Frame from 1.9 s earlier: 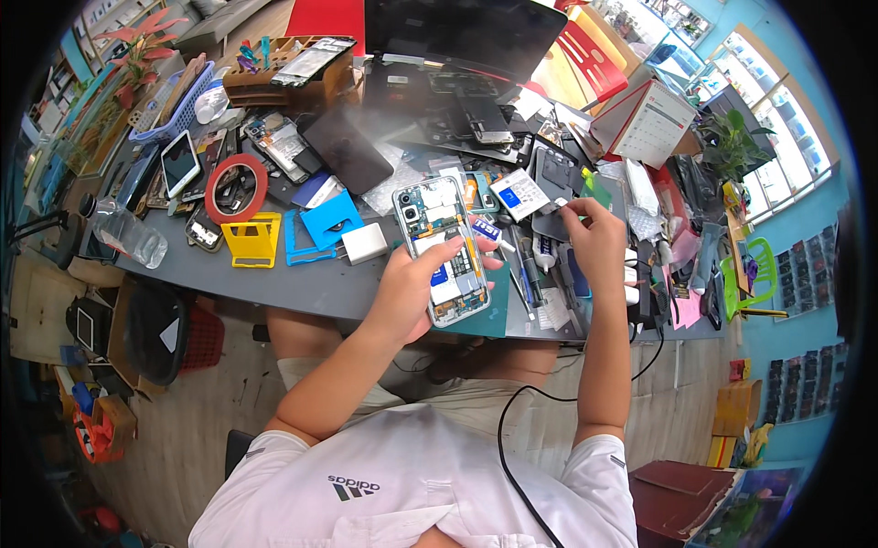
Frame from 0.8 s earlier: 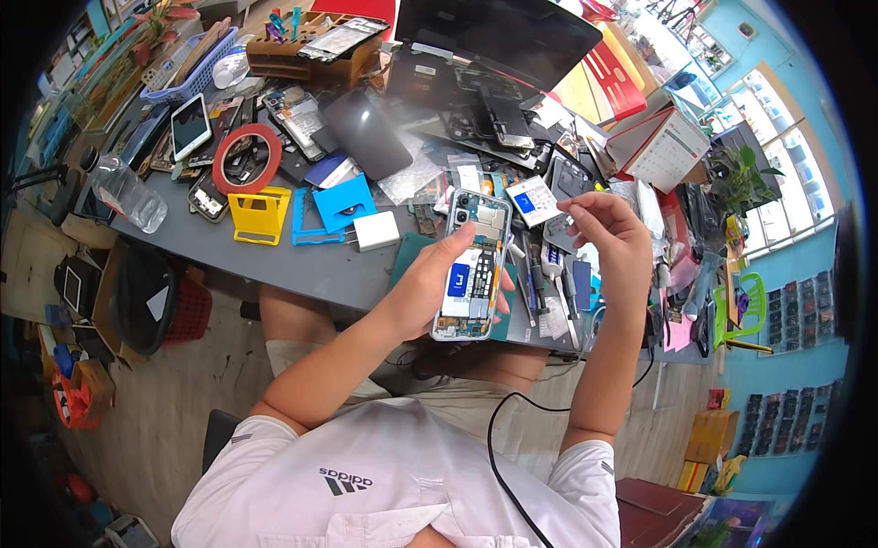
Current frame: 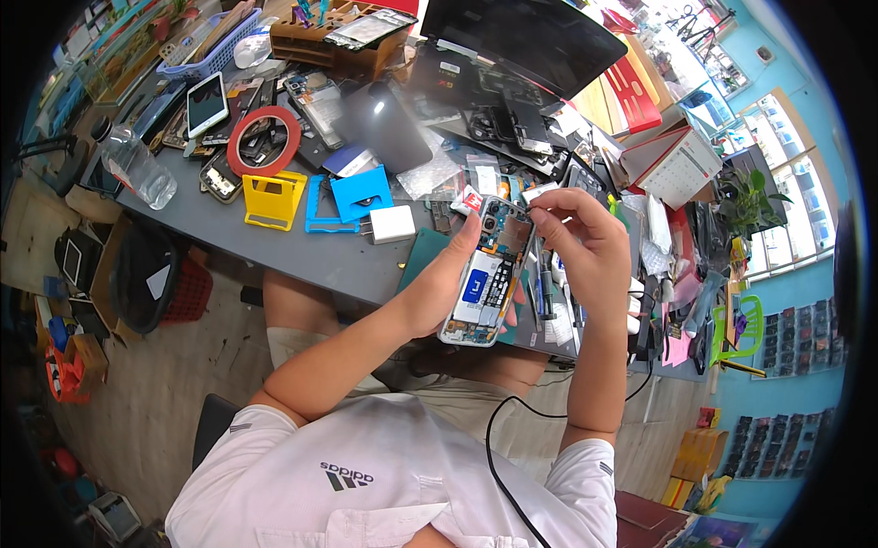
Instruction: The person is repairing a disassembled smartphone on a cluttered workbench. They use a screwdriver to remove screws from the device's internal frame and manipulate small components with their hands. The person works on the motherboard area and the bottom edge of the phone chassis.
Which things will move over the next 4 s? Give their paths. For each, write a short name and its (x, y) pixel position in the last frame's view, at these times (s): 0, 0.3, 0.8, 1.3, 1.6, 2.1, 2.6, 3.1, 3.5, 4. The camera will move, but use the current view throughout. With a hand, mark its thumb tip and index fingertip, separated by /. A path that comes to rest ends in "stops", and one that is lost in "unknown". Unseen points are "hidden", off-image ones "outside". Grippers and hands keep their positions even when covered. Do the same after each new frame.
left hand: (463, 210)/(525, 253) (465, 211)/(524, 255) (467, 214)/(524, 258) (470, 217)/(526, 262) (471, 216)/(525, 258) (471, 215)/(526, 263) (476, 216)/(526, 256) (474, 217)/(525, 256) (473, 217)/(525, 276) (478, 217)/(528, 263)
right hand: (536, 217)/(537, 208) (530, 214)/(529, 208) (532, 216)/(527, 206) (521, 224)/(524, 205) (515, 222)/(524, 205) (517, 221)/(530, 198) (528, 225)/(526, 208) (531, 230)/(534, 217) (532, 240)/(526, 221) (528, 239)/(528, 222)

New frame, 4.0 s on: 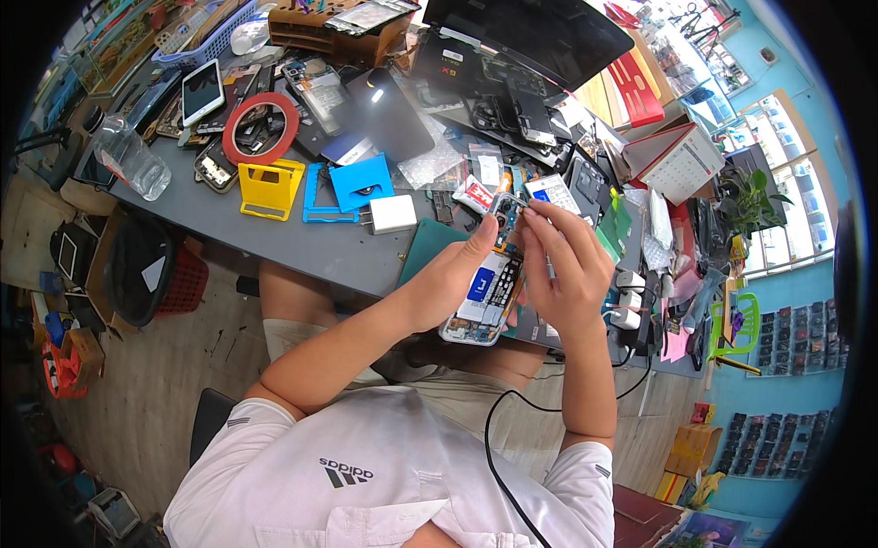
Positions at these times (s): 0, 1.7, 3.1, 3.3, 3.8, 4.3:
left hand: (482, 209)/(532, 256) (469, 210)/(521, 254) (465, 199)/(521, 238) stops
right hand: (533, 232)/(533, 215) (560, 183)/(564, 168) (587, 222)/(582, 206) (592, 213)/(587, 199) (611, 200)/(607, 189) (599, 198)/(598, 187)

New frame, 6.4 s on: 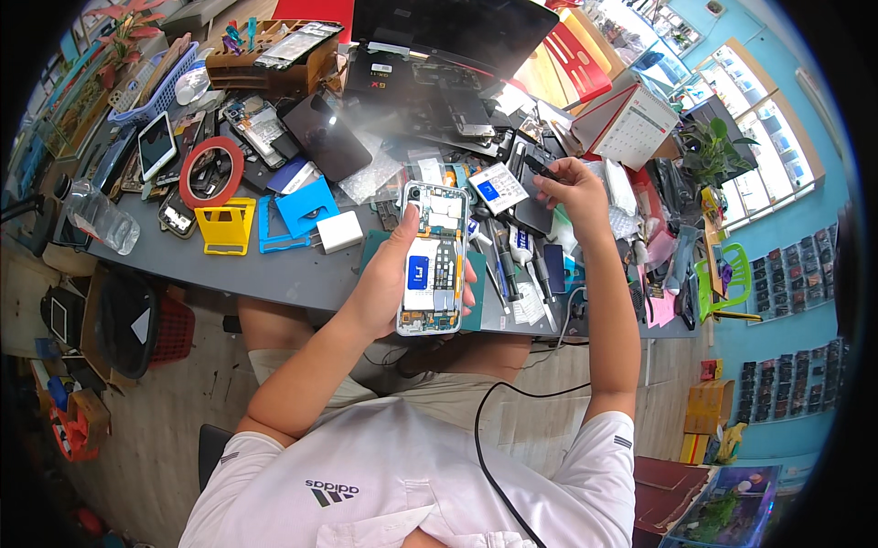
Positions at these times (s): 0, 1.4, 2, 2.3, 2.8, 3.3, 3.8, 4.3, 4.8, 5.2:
disassembled smartphone: hidden (432, 259) (434, 260) (432, 260) (431, 259) (431, 260) (433, 257) (430, 244) (437, 233) (435, 228)
black phone speaker module: (539, 167) (540, 162) (539, 162) (541, 161) (555, 156) (558, 156) (573, 171) (577, 227) (572, 227) (545, 257)
right hand: (537, 180)/(546, 174) (551, 172)/(545, 173) (546, 169)/(539, 174) (556, 161)/(549, 173) (568, 163)/(546, 159) (568, 167)/(553, 159) (566, 184)/(575, 174) (574, 236)/(599, 205) (566, 233)/(592, 208) (544, 262)/(571, 233)

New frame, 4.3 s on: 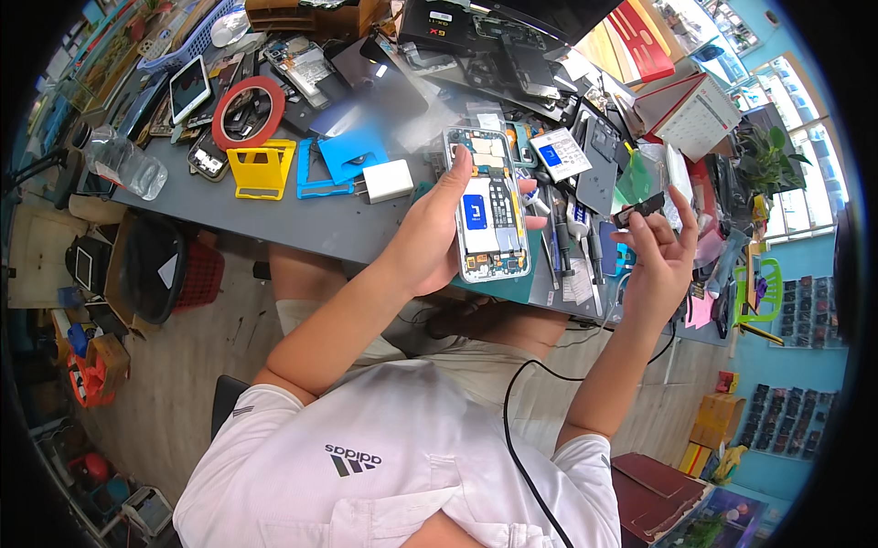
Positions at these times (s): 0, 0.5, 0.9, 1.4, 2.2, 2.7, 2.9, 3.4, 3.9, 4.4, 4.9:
disassembled smartphone: (487, 204) (496, 193) (494, 188) (491, 188) (486, 182) (485, 181) (485, 179) (492, 182) stops
black phone speaker module: (639, 210) (634, 209) (604, 236) (573, 268) (564, 274) (537, 272) (534, 266) (517, 252) stops
left hand: (455, 143)/(517, 160) (501, 215)/(517, 163) (510, 254)/(512, 158) (524, 252)/(517, 175) (520, 247)/(509, 169) (509, 238)/(503, 158) (493, 233)/(497, 149) (483, 239)/(502, 152) (493, 235)/(504, 154) (508, 253)/(502, 155) (510, 256)/(506, 156)
right hand: (635, 218)/(663, 191) (627, 214)/(654, 192) (603, 241)/(632, 214) (570, 275)/(602, 238) (560, 284)/(593, 245) (534, 279)/(566, 245) (531, 271)/(567, 238) (516, 259)/(551, 225) (510, 265)/(546, 230) (507, 268)/(542, 233) (512, 274)/(539, 235)

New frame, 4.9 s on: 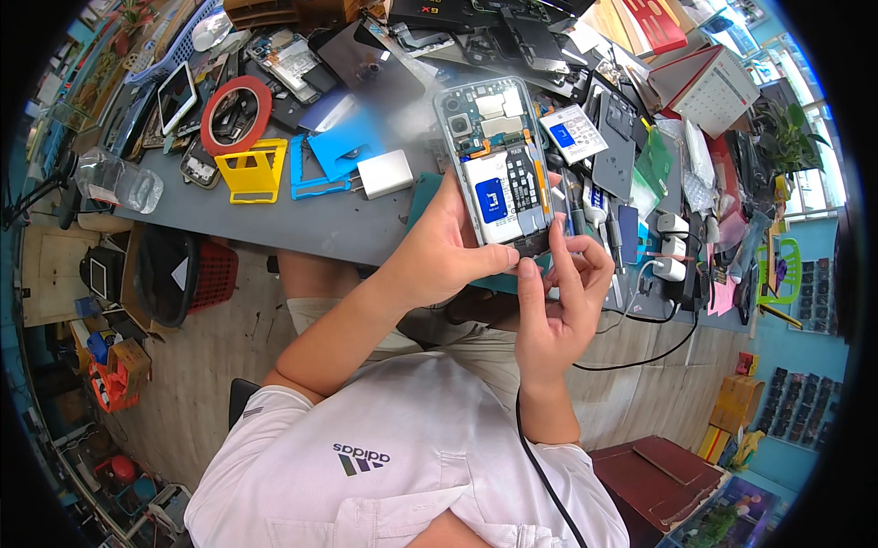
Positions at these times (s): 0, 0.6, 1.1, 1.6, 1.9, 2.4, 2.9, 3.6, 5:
disassembled smartphone: (497, 171) (506, 189) (505, 189) (501, 184) stops
black phone speaker module: (521, 247) (524, 269) (520, 267) (507, 266) (504, 266) (502, 261) stops
left hand: (520, 252)/(512, 140) (509, 271)/(529, 166) (527, 271)/(535, 178) (528, 262)/(531, 178) (522, 266)/(527, 177) (522, 258)/(518, 166) (521, 269)/(521, 170) (525, 262)/(521, 168) (518, 262)/(522, 167)
right hand: (524, 268)/(552, 226) (561, 267)/(571, 242) (552, 270)/(557, 256) (541, 268)/(549, 254) (539, 267)/(546, 253) (546, 272)/(543, 261) (541, 272)/(540, 261) (540, 270)/(541, 254) (542, 259)/(542, 248)

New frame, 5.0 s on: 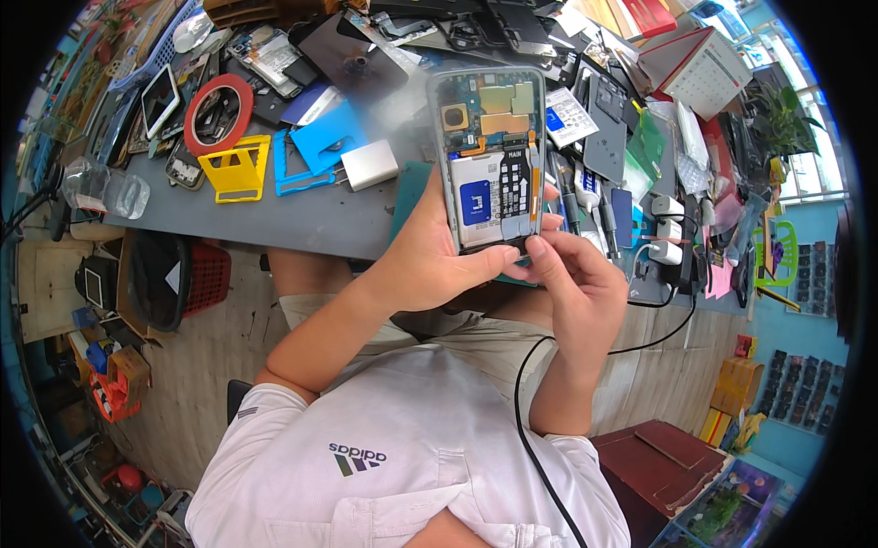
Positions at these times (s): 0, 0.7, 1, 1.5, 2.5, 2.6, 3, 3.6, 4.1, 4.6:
disassembled smartphone: (490, 164) (476, 158) (473, 155) (473, 153) (469, 146) (469, 146) (470, 148) (473, 152) (463, 214) (356, 227)
black phone speaker module: (497, 247) (509, 229) (506, 223) (505, 221) (507, 217) (507, 217) (506, 222) (496, 230) (449, 291) (365, 303)
left hand: (510, 249)/(510, 152) (495, 237)/(500, 131) (491, 231)/(492, 134) (483, 198)/(497, 135) (501, 228)/(488, 134) (502, 228)/(488, 133) (511, 235)/(495, 131) (501, 232)/(500, 141) (473, 236)/(479, 195) (347, 230)/(376, 200)
right hand: (534, 245)/(534, 234) (502, 265)/(525, 239) (482, 261)/(498, 242) (485, 256)/(493, 234) (493, 267)/(504, 244) (497, 269)/(510, 245) (580, 253)/(597, 234) (568, 248)/(588, 239) stops

